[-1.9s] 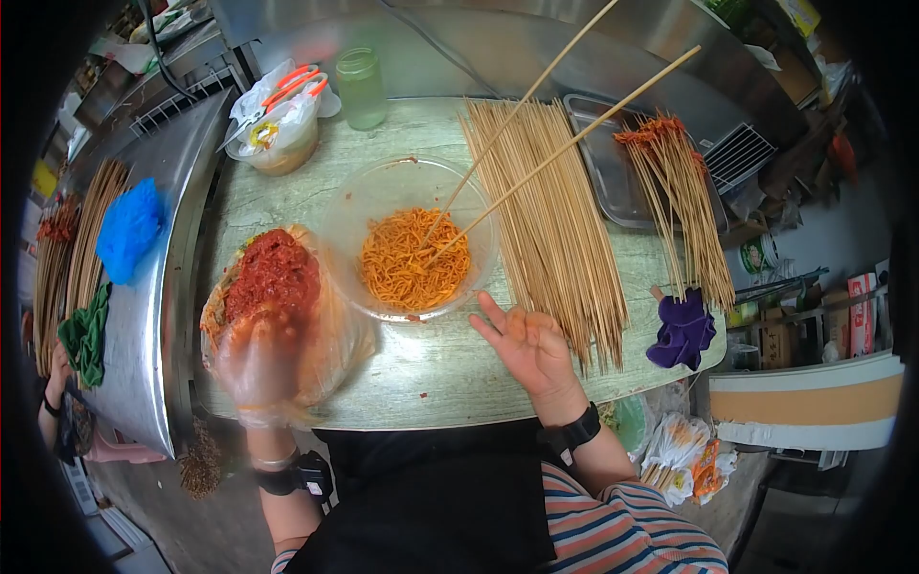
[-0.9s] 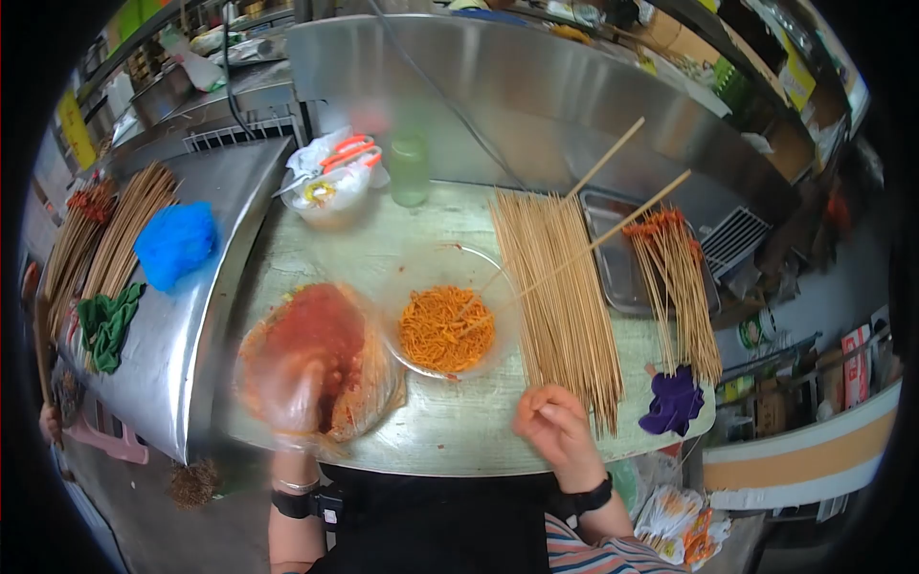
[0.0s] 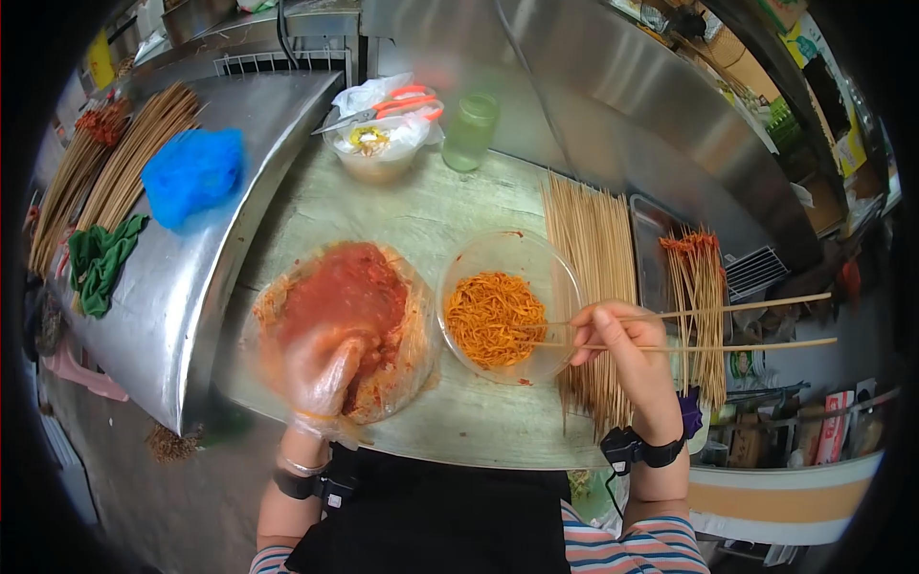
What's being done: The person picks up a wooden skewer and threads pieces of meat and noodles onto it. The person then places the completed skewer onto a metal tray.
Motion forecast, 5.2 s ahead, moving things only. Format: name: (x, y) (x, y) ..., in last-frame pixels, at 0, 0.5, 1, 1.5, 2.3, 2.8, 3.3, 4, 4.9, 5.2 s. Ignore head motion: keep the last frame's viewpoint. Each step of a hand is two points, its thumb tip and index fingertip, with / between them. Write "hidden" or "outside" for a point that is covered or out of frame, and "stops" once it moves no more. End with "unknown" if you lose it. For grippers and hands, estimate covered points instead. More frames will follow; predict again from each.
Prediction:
pair of wooden skewers: (668, 331) (696, 325) (676, 320) (705, 320) (690, 317) (684, 310) (651, 308) (653, 349) (649, 371) (643, 387)
piece of red meat: hidden hidden hidden hidden hidden hidden (324, 355) (433, 339) (455, 339) (453, 335)
clump of orange noodles: hidden hidden hidden (569, 319) (541, 322) (530, 288) (523, 290) (465, 353) (474, 337) (470, 322)
left hand: (355, 342)/(359, 336) (352, 341)/(356, 335) (349, 337)/(355, 333) (352, 338)/(356, 330) (348, 340)/(351, 332) (340, 334)/(348, 331) (330, 315)/(349, 303) (455, 361)/(444, 318) (450, 334)/(452, 307) (447, 332)/(447, 304)
right hand: (600, 312)/(578, 327) (701, 290)/(662, 312) (650, 292)/(622, 305) (720, 296)/(696, 308) (653, 295)/(626, 311) (713, 290)/(679, 297) (685, 293)/(658, 299) (680, 333)/(636, 352) (677, 352)/(635, 357) (675, 364)/(641, 367)

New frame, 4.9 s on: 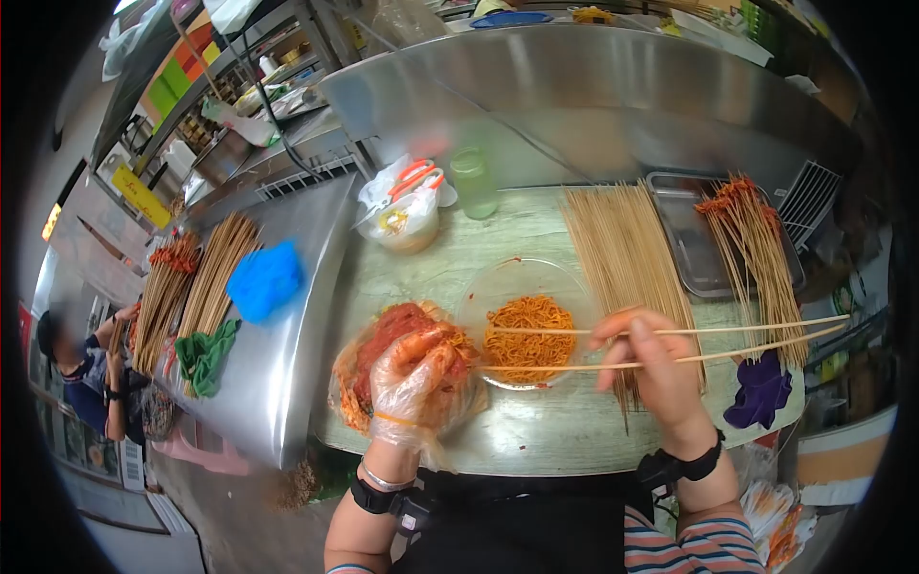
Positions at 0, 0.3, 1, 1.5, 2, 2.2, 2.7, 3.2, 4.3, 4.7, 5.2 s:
pair of wooden skewers: (661, 347) (660, 363) (720, 302) (744, 323) (646, 344) (635, 344) (623, 343) (628, 356) (605, 322) (607, 314) (611, 304)
piece of red meat: (449, 356) (448, 353) (443, 354) (446, 360) (444, 362) (444, 364) (453, 365) (452, 372) (444, 375) (445, 375) (438, 368)
clump of orange noodles: (465, 352) (460, 341) (454, 343) (454, 348) (454, 352) (455, 355) (452, 367) (455, 370) hidden hidden hidden
left hand: (441, 353)/(444, 333) (439, 351)/(439, 331) (434, 350)/(437, 330) (431, 356)/(433, 336) (435, 360)/(438, 337) (436, 363)/(439, 340) (451, 369)/(456, 343) (460, 379)/(456, 350) (440, 382)/(451, 361) (444, 387)/(450, 358) (438, 380)/(439, 346)
right hand: (642, 318)/(605, 336) (644, 332)/(613, 344) (738, 265)/(702, 287) (761, 291)/(735, 308) (662, 312)/(624, 330) (657, 310)/(621, 331) (654, 307)/(617, 330) (662, 318)/(623, 344) (644, 271)/(619, 297) (632, 262)/(607, 295) (616, 258)/(591, 294)

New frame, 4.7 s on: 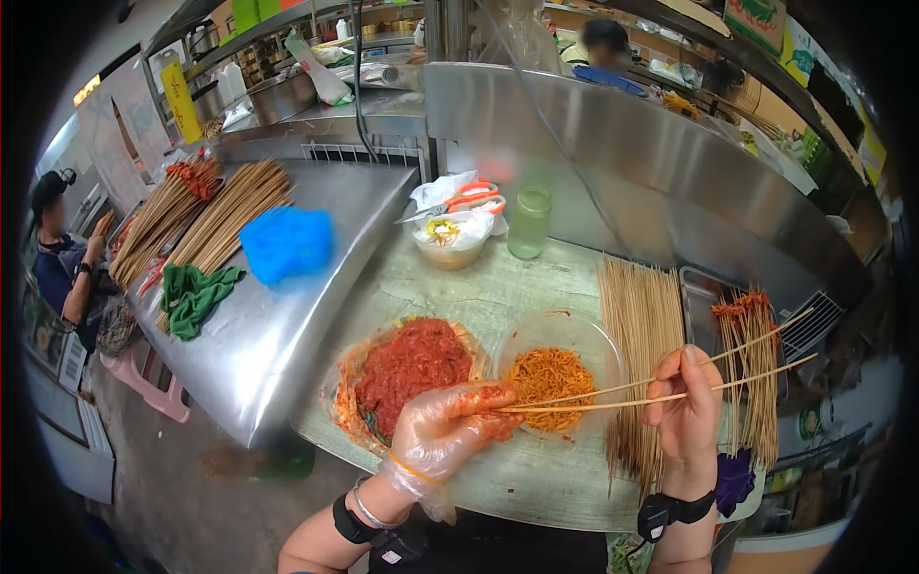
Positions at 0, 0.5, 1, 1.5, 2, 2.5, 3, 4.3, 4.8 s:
pair of wooden skewers: (663, 389) (679, 382) (674, 384) (657, 406) (588, 468) (573, 482) (558, 494) (547, 507) (511, 501)
piece of red meat: (495, 409) (488, 402) (477, 417) (473, 421) (435, 398) (429, 392) (430, 384) (416, 398) (406, 396)
left hand: (492, 421)/(505, 394) (485, 412)/(495, 378) (460, 402)/(489, 401) (443, 411)/(462, 401) (408, 383)/(421, 358) (404, 380)/(416, 359) (409, 381)/(421, 356) (398, 389)/(405, 371) (393, 388)/(404, 372)
right hand: (696, 350)/(669, 373) (695, 345)/(665, 369) (689, 352)/(656, 374) (680, 380)/(651, 396) (611, 466)/(576, 462) (591, 493)/(565, 474) (545, 495)/(535, 482) (475, 466)/(483, 425) (485, 477)/(471, 465)

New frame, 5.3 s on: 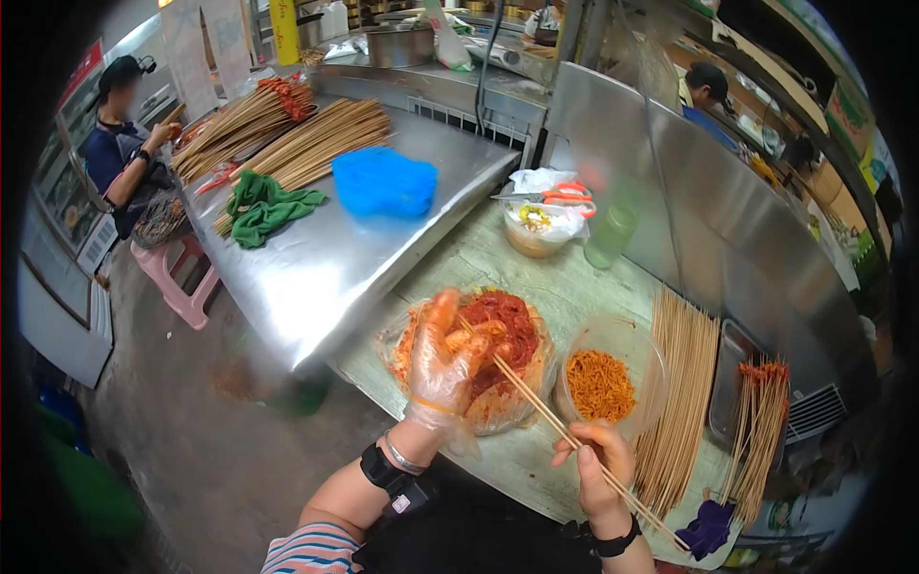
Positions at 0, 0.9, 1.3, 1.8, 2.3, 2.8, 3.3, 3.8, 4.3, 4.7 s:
pair of wooden skewers: (567, 435) (602, 452) (767, 422) (760, 433) hidden hidden hidden hidden hidden hidden
pair of wooden skewers: hidden hidden hidden hidden (686, 405) (740, 370) (683, 424) (672, 457) stops
piece of red meat: (470, 329) (542, 376) (771, 336) (768, 370) hidden hidden hidden hidden hidden hidden
left hand: (481, 341)/(460, 298) (470, 336)/(454, 301) (478, 345)/(474, 317) (477, 347)/(475, 327) (480, 353)/(479, 332) (482, 352)/(481, 332) (420, 315)/(423, 298) (490, 368)/(494, 353) (462, 337)/(461, 336) (459, 342)/(464, 333)
right hand: (581, 449)/(574, 431) (614, 459)/(605, 442) (773, 430)/(768, 416) (753, 408)/(742, 402) (688, 395)/(690, 402) (775, 360)/(765, 361) (630, 398)/(617, 411) (621, 429)/(610, 440) stops

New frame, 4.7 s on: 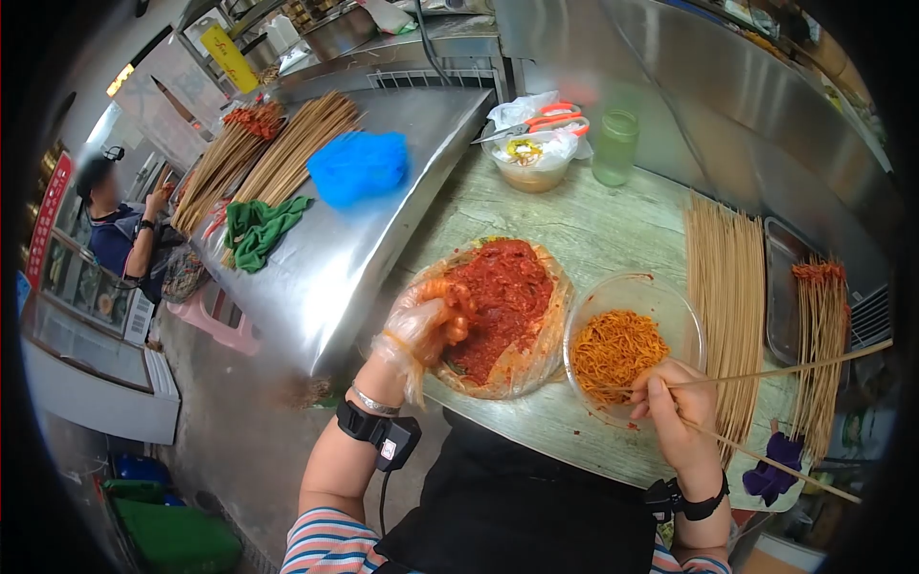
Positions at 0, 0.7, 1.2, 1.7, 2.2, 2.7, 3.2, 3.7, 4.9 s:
pair of wooden skewers: (711, 408) (713, 412) (787, 373) (760, 376) (772, 359) (768, 370) (777, 361) (773, 380) (737, 406)
piece of red meat: (458, 297) (451, 299) (463, 299) (511, 324) (505, 319) (507, 321) (506, 320) (506, 323) (551, 329)
left hand: (454, 307)/(458, 297) (449, 273)/(463, 290) (474, 304)/(475, 279) (505, 318)/(508, 317) (494, 318)/(502, 312) (499, 317)/(504, 315) (496, 316)/(500, 310) (496, 319)/(500, 310) (519, 308)/(559, 319)
right hand: (653, 380)/(643, 394) (651, 385)/(642, 395) (768, 338)/(743, 345) (696, 331)/(672, 336) (758, 323)/(726, 328) (723, 325)/(696, 332) (755, 325)/(724, 331) (721, 334)/(695, 339) (760, 387)/(712, 385)

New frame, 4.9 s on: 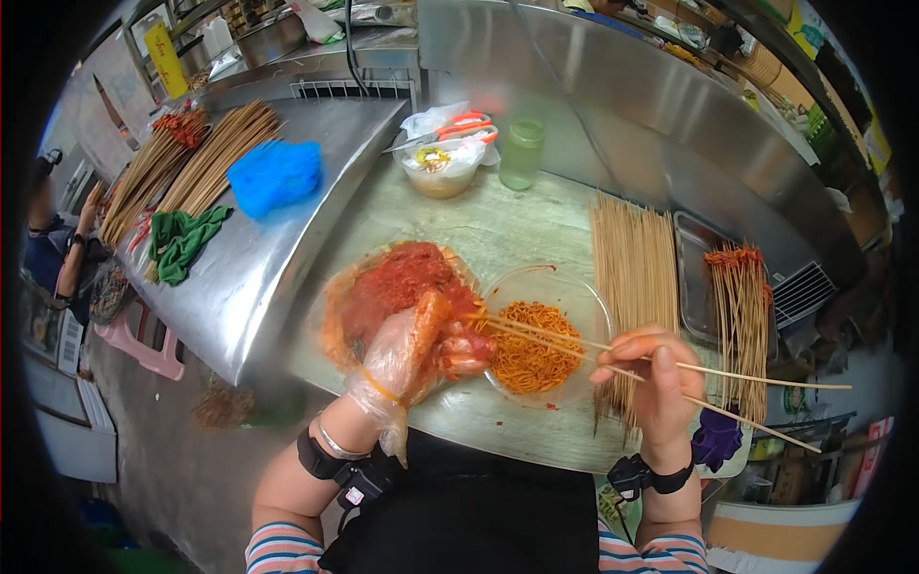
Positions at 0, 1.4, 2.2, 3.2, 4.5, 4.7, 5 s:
pair of wooden skewers: (649, 369) (661, 341) (651, 344) (655, 345) (653, 344) stops
piece of red meat: (458, 319) (492, 336) (487, 331) (485, 331) (485, 331) (491, 347) (491, 345)
clump of orange noodles: (475, 314) (501, 353) (500, 337) (496, 354) stops
left hand: (426, 299)/(466, 309) (480, 349)/(493, 329) (485, 343)/(494, 329) (479, 347)/(491, 330) (480, 342)/(493, 331) (484, 344)/(501, 338) (491, 350)/(497, 336)
right hand: (668, 348)/(620, 354) (668, 316)/(636, 332) (672, 319)/(637, 329) (681, 315)/(644, 331) (677, 318)/(640, 332) (666, 311)/(631, 327) (663, 309)/(626, 326)

